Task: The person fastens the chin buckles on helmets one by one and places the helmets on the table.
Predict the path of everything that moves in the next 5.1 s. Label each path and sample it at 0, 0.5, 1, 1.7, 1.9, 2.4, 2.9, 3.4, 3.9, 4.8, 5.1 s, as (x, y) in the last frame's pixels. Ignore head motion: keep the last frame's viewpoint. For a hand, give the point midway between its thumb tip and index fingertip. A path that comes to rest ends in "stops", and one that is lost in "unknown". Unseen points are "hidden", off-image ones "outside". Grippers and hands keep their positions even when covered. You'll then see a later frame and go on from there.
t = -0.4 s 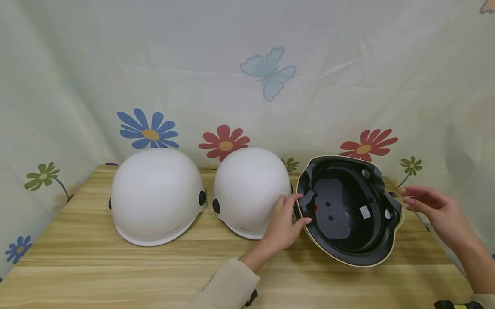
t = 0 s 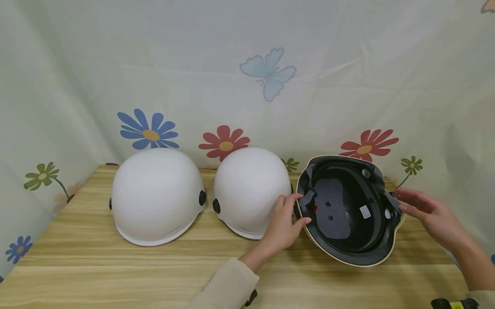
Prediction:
right hand: (388, 197) (387, 199) (389, 201) (394, 213) (399, 213) (402, 204) (390, 195) (380, 201) (384, 203) (383, 209) (378, 203)

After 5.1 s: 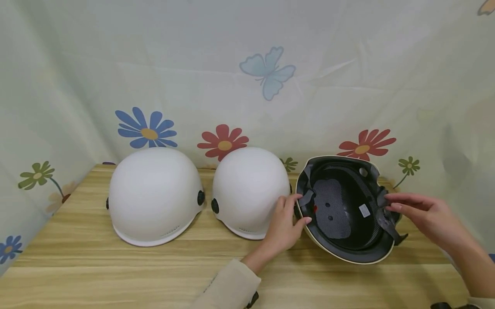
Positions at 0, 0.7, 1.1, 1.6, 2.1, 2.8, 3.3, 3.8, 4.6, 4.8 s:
right hand: (379, 202) (379, 203) (386, 206) (393, 224) (386, 237) (390, 227) (382, 222) (365, 228) (362, 232) (361, 232)

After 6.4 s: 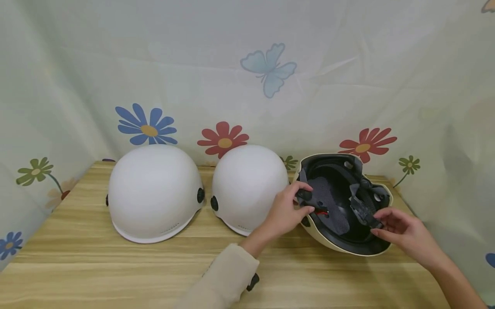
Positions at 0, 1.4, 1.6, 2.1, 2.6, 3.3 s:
left hand: (306, 198) (307, 198) (306, 198) (305, 193) (303, 188) (306, 185)
right hand: (365, 224) (363, 223) (364, 223) (363, 218) (364, 206) (342, 201)

